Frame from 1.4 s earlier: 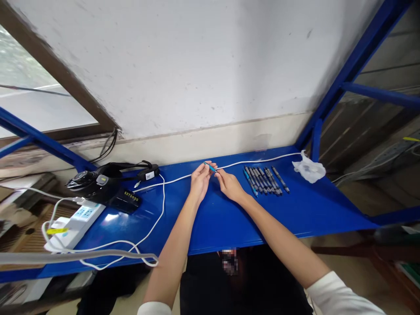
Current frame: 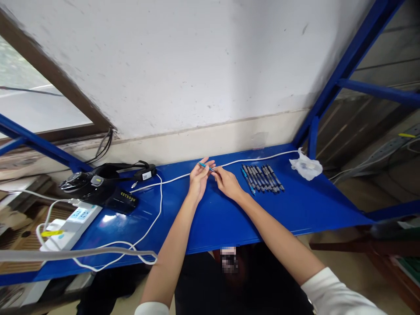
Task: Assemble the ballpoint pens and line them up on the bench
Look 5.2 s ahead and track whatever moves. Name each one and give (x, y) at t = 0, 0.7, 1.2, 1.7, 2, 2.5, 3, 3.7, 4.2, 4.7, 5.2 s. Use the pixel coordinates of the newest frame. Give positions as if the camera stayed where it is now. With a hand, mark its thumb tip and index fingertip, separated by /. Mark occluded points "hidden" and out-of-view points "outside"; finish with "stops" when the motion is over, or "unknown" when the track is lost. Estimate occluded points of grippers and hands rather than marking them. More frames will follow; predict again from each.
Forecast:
light blue ballpoint pen: (207, 168) (210, 166) (207, 169) (200, 167) (196, 164) (197, 164) (203, 165) (208, 166) stops
left hand: (209, 167)/(208, 160) (208, 166)/(207, 161) (208, 165)/(205, 170) (199, 162)/(198, 166) (192, 161)/(194, 162) (192, 161)/(194, 162) (205, 164)/(203, 162) (213, 167)/(212, 163) (213, 167)/(212, 165) (212, 166)/(210, 165) (210, 166)/(209, 161)

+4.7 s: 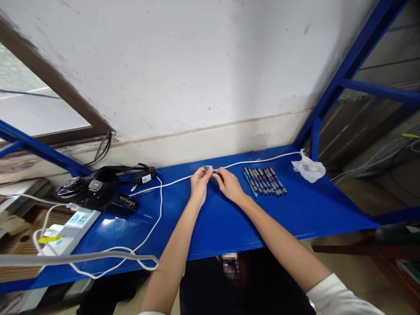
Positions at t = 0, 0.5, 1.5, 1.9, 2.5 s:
light blue ballpoint pen: (209, 169) (211, 171) (211, 170) (210, 170) (228, 170)
left hand: (212, 169)/(211, 168) (211, 168)/(209, 164) (211, 168)/(210, 163) (211, 169)/(211, 167) (189, 164)/(198, 167)
right hand: (214, 176)/(215, 177) (214, 175)/(212, 175) (214, 175)/(212, 175) (213, 176)/(210, 176) (232, 158)/(232, 163)

